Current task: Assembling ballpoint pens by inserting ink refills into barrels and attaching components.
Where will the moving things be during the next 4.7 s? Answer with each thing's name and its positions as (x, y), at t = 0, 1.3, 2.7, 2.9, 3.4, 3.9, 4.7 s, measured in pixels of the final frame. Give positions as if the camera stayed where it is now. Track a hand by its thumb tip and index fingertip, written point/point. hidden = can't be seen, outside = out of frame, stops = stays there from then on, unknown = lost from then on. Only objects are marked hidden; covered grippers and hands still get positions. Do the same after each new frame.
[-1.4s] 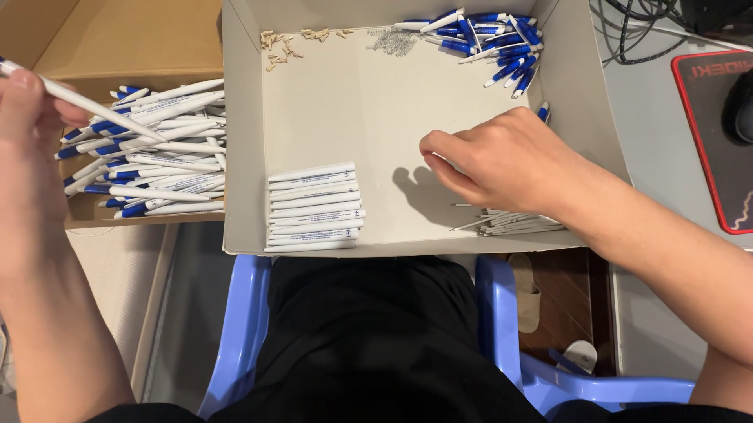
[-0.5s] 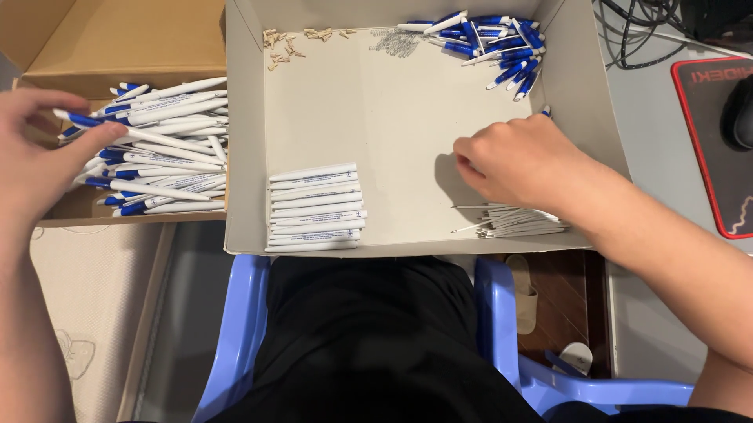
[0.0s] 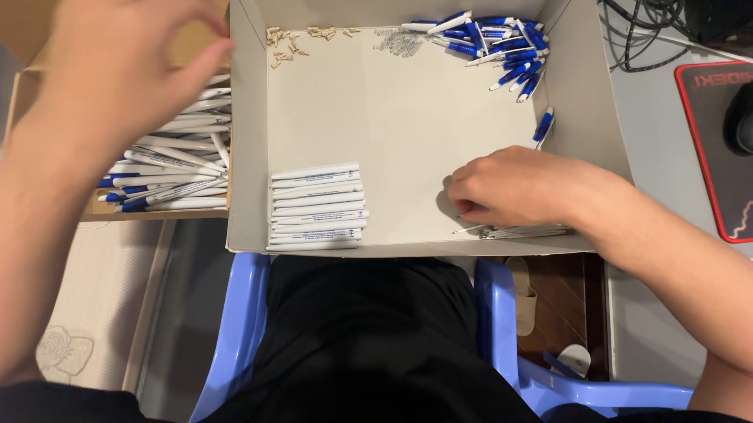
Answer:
thin white ink refill: hidden hidden (468, 144) (469, 121) (462, 128) (470, 135) (470, 134)
small metal spring: hidden hidden hidden (412, 88) (419, 123) (433, 130) (437, 128)
white pen barrel: (314, 170) (314, 170) (314, 170) (314, 170) (314, 170) (314, 170) (341, 149)
left hand: (217, 39)/(214, 38) (348, 131)/(343, 132) unknown
right hand: (471, 216)/(489, 210) (450, 170)/(460, 166) (460, 139)/(459, 135) (461, 119)/(455, 116) (454, 125)/(448, 124) (449, 137)/(447, 129) (461, 137)/(458, 133)

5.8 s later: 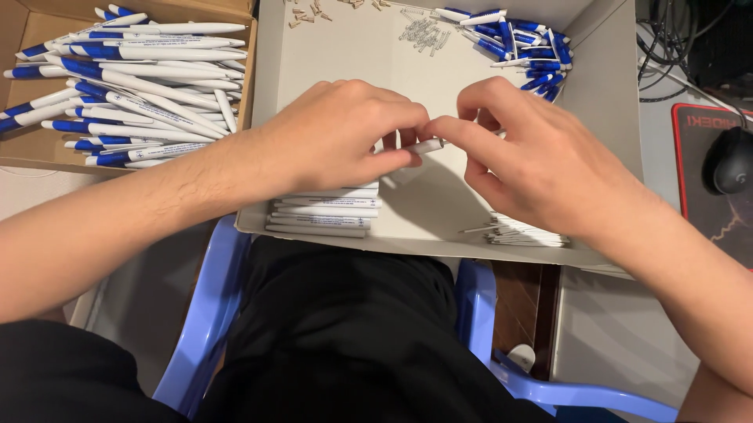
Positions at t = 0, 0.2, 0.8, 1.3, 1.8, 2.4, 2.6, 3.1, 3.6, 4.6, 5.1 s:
white pen barrel: (406, 150) (406, 149) (398, 137) (411, 139) (418, 131) (424, 105) (460, 101) (459, 97) (445, 112) (447, 108) (443, 114)
blue pen cap with white clip: hidden hidden hidden (521, 91) (502, 68) (480, 111) (468, 123) (464, 122) (450, 143) stops
left hand: (411, 153)/(410, 153) (417, 156)/(414, 147) (414, 125)/(446, 101) (418, 137)/(454, 110) (417, 138)/(464, 101) (433, 97)/(467, 54) (463, 91)/(494, 72) outside outside/(296, 6) (407, 13)/(408, 10) (446, 95)/(451, 102)
right hand: (488, 143)/(440, 130) (463, 143)/(434, 122) (532, 97)/(513, 82) (550, 91)/(533, 88) (505, 76)/(506, 60) (471, 126)/(459, 115) (459, 144)/(444, 134) (456, 143)/(445, 132) (448, 156)/(433, 146) (447, 155)/(448, 154) (446, 157)/(439, 150)

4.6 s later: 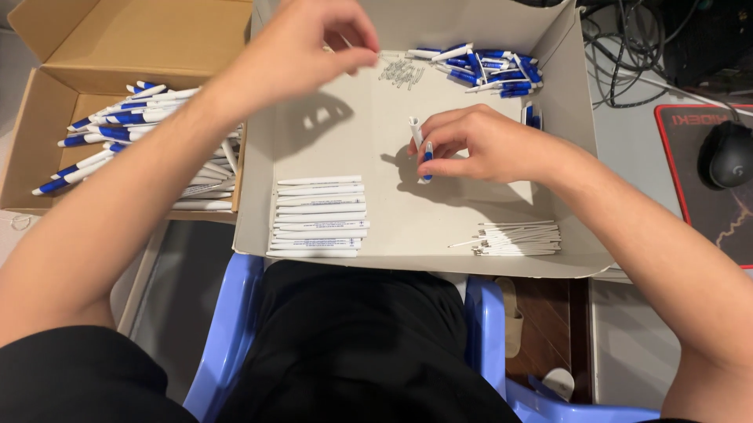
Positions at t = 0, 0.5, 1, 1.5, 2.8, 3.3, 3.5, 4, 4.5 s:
small beige plunger piece: hidden (410, 125) (417, 149) (422, 140) hidden hidden hidden hidden hidden
left hand: (372, 61)/(371, 59) (404, 125)/(408, 130) (419, 148)/(420, 146) (417, 150)/(417, 142) (420, 157)/(416, 161) (415, 157)/(423, 164) (413, 156)/(426, 163) (413, 150)/(430, 156) (416, 152)/(431, 159)
right hand: (420, 176)/(423, 175) (420, 178)/(416, 172) (419, 184)/(416, 172) (420, 182)/(423, 173) (421, 172)/(422, 167) (422, 166)/(429, 162) (423, 162)/(429, 161) stops

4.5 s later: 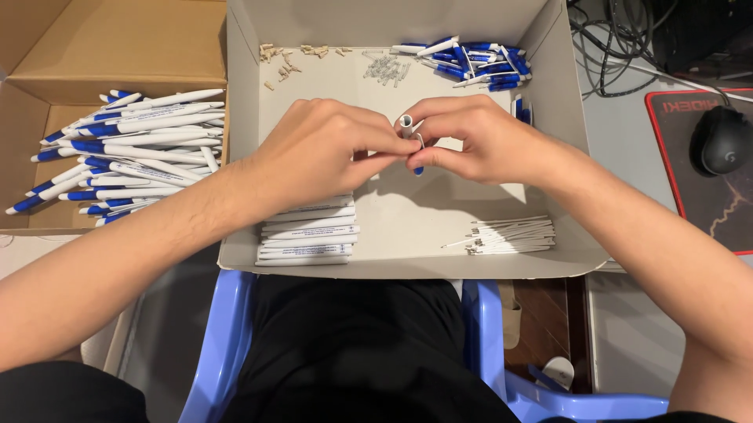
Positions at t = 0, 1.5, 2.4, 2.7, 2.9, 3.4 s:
white pen barrel: (406, 127) (398, 108) (399, 112) (397, 110) (398, 115) (401, 126)
left hand: (399, 153)/(415, 160) (401, 134)/(416, 136) (408, 147)/(415, 145) (407, 142)/(406, 151) (411, 147)/(408, 151) (395, 110)/(384, 89)

